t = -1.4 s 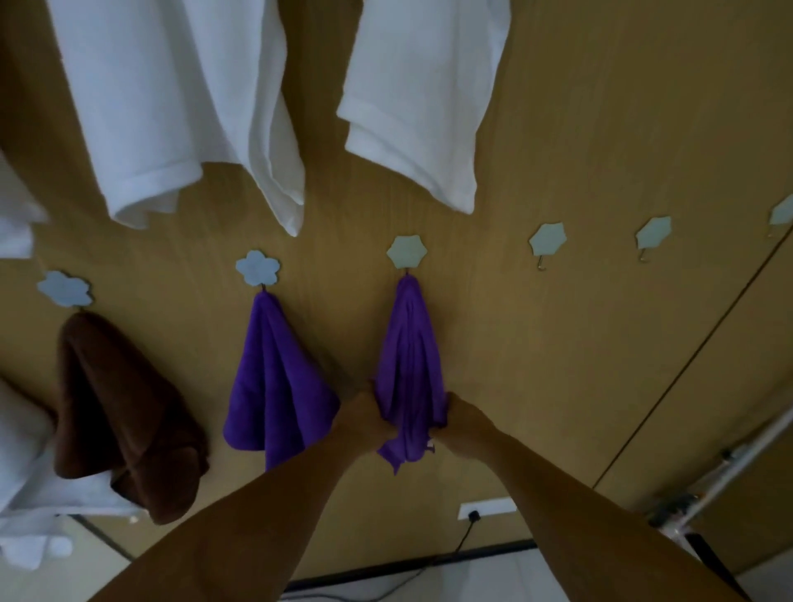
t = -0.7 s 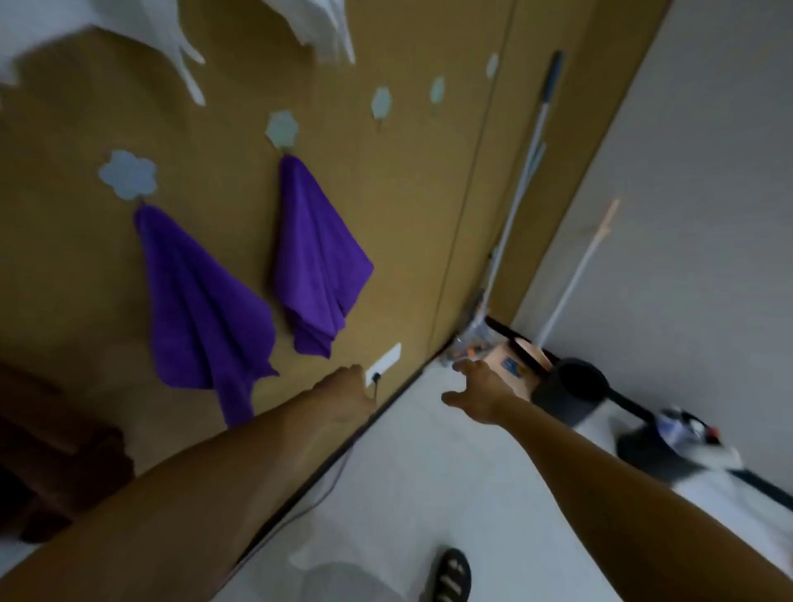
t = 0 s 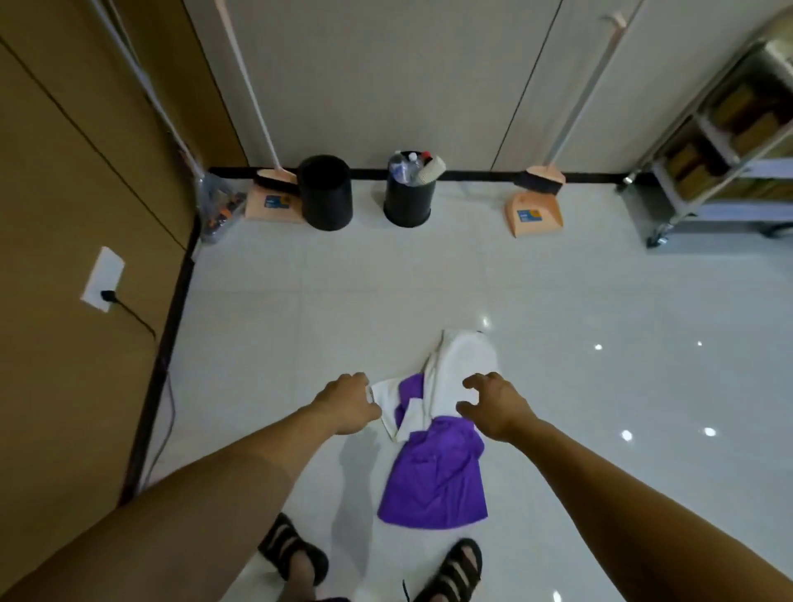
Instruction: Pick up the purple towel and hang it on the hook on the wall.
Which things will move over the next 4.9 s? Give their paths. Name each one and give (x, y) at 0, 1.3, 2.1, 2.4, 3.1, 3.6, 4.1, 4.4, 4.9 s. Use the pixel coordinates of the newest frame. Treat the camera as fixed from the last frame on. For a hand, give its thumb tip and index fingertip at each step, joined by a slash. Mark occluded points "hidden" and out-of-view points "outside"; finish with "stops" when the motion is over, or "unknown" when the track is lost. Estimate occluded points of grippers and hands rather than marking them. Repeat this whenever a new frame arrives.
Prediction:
purple towel: (435, 477) (441, 455) (479, 305) (410, 297) (391, 257) (399, 117) (351, 101) (340, 158) (286, 156)
left hand: (380, 406)/(364, 380) (436, 449)/(428, 429) (419, 281)/(429, 274) (304, 148)/(324, 150) outside (319, 112)/(326, 74) outside (288, 8)/(297, 55) outside
right hand: (456, 404)/(465, 381) (448, 427)/(451, 434) (574, 230)/(564, 225) (606, 156)/(599, 156) outside/(384, 23) outside (262, 41)/(261, 50) outside outside

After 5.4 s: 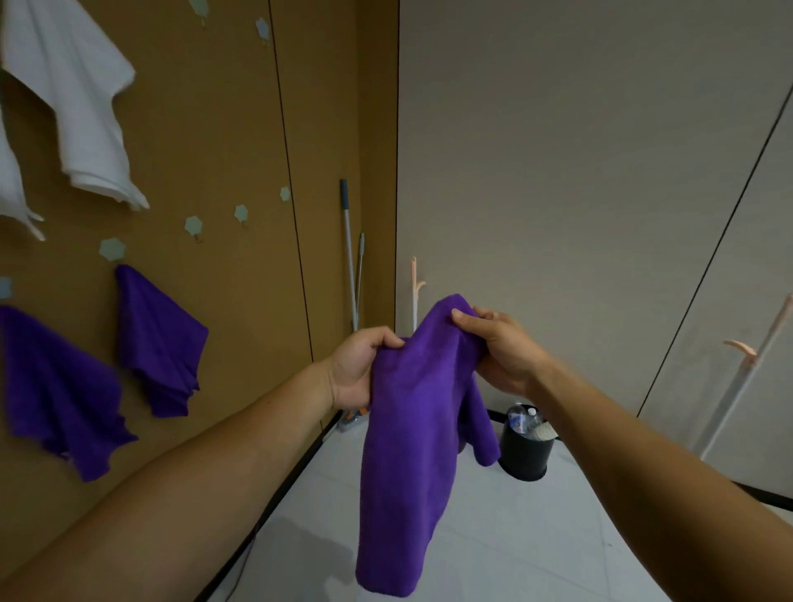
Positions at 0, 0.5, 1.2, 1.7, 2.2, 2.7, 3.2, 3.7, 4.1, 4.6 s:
purple towel: (416, 434) (405, 441) (364, 458) (321, 412) (306, 399) (277, 360) (252, 325) (228, 324) (212, 322) (201, 342)
left hand: (410, 348)/(429, 356) (379, 380)/(384, 378) (267, 399)/(273, 388) (212, 363)/(206, 362) (184, 336)/(194, 322) (222, 310)/(209, 314) (186, 258)/(188, 251) (201, 244)/(197, 248) (175, 241)/(164, 249) (193, 298)/(178, 292)
right hand: (447, 317)/(442, 319) (477, 313)/(469, 323) (450, 336)/(462, 326) (384, 330)/(385, 328) (325, 305)/(330, 300) (327, 288)/(332, 286) (286, 235)/(279, 229) (223, 233)/(229, 240) (206, 235)/(212, 237) (223, 261)/(220, 256)

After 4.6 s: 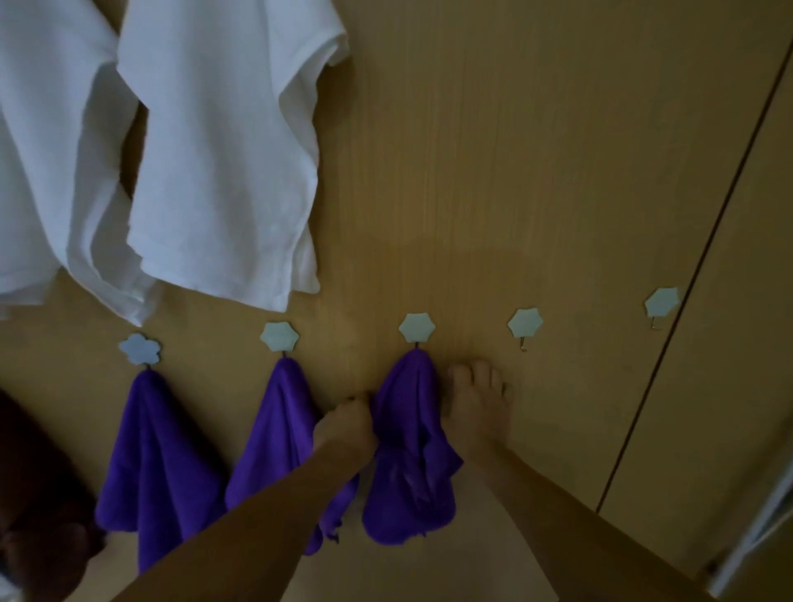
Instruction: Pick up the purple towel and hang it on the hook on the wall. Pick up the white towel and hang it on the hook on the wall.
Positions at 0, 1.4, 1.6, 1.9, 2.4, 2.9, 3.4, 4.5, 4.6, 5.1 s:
purple towel: (413, 449) (440, 462) (443, 468) (413, 479) outside stops
left hand: (369, 433)/(364, 407) (412, 418)/(402, 377) (408, 439)/(409, 408) (391, 515)/(394, 504) outside outside unknown
right hand: (448, 393)/(452, 380) (423, 427)/(427, 380) (426, 430)/(421, 405) (444, 498)/(440, 477) outside unknown

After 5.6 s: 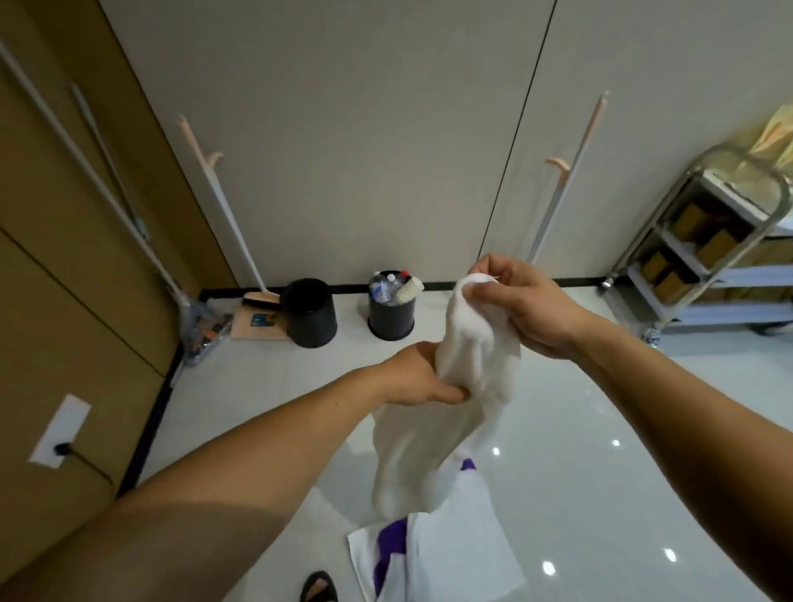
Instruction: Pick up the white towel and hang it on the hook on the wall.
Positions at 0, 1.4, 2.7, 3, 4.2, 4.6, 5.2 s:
white towel: (446, 403) (176, 356) (205, 382) (102, 486) (200, 381) (206, 409) (183, 425)
left hand: (470, 397)/(465, 364) (24, 173)/(99, 191) outside outside/(16, 317) outside outside outside
right hand: (462, 291)/(474, 290) (107, 246)/(141, 243) (368, 175)/(364, 194) (296, 275)/(301, 293) (315, 206)/(317, 173) (315, 248)/(330, 261) (290, 280)/(285, 256)

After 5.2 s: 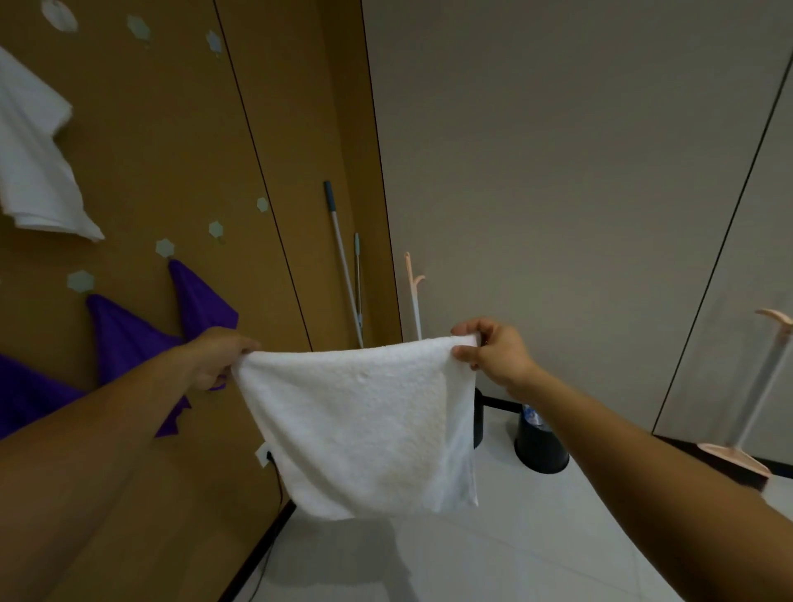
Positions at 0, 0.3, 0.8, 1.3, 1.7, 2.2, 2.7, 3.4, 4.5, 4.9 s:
white towel: (369, 428) (373, 430) (377, 423) (306, 320) (259, 296) (244, 229) (162, 155) (124, 126) (143, 125) (144, 140)
left hand: (259, 347)/(258, 355) (276, 358)/(279, 359) (302, 367)/(288, 380) (234, 278)/(243, 283) (194, 250)/(207, 246) (194, 181)/(197, 193) (85, 55)/(92, 74) (46, 25)/(34, 34) (84, 62)/(79, 58) (114, 100)/(82, 89)
right hand: (454, 349)/(455, 334) (466, 356)/(471, 344) (454, 319)/(455, 320) (352, 244)/(356, 252) (282, 233)/(283, 240) (231, 186)/(241, 193) (135, 60)/(143, 74) (82, 17)/(96, 27) (104, 70)/(92, 60) (119, 118)/(117, 110)

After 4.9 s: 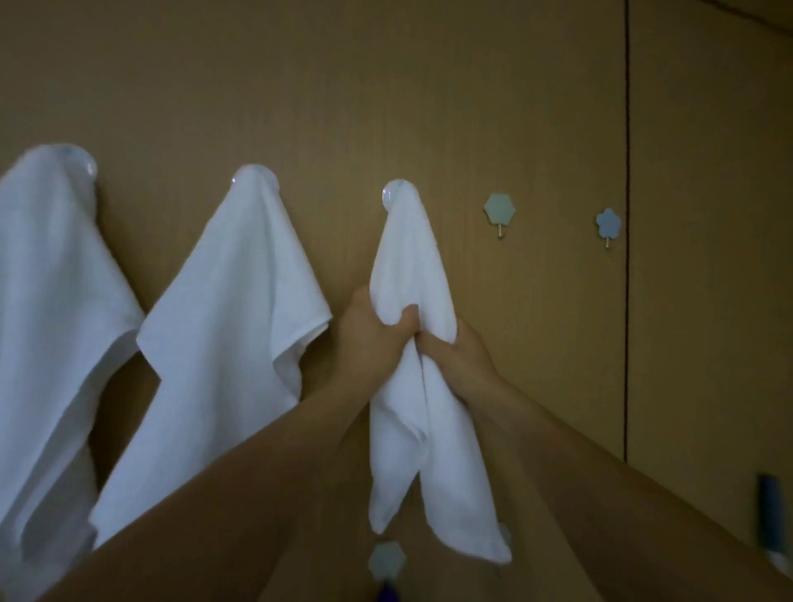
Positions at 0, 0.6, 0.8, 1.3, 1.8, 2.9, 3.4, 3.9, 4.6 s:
white towel: (424, 379) (405, 394) (405, 394) hidden hidden hidden hidden hidden hidden
left hand: (412, 304)/(382, 285) outside outside unknown
right hand: (411, 330)/(417, 315) outside/(493, 588) outside unknown

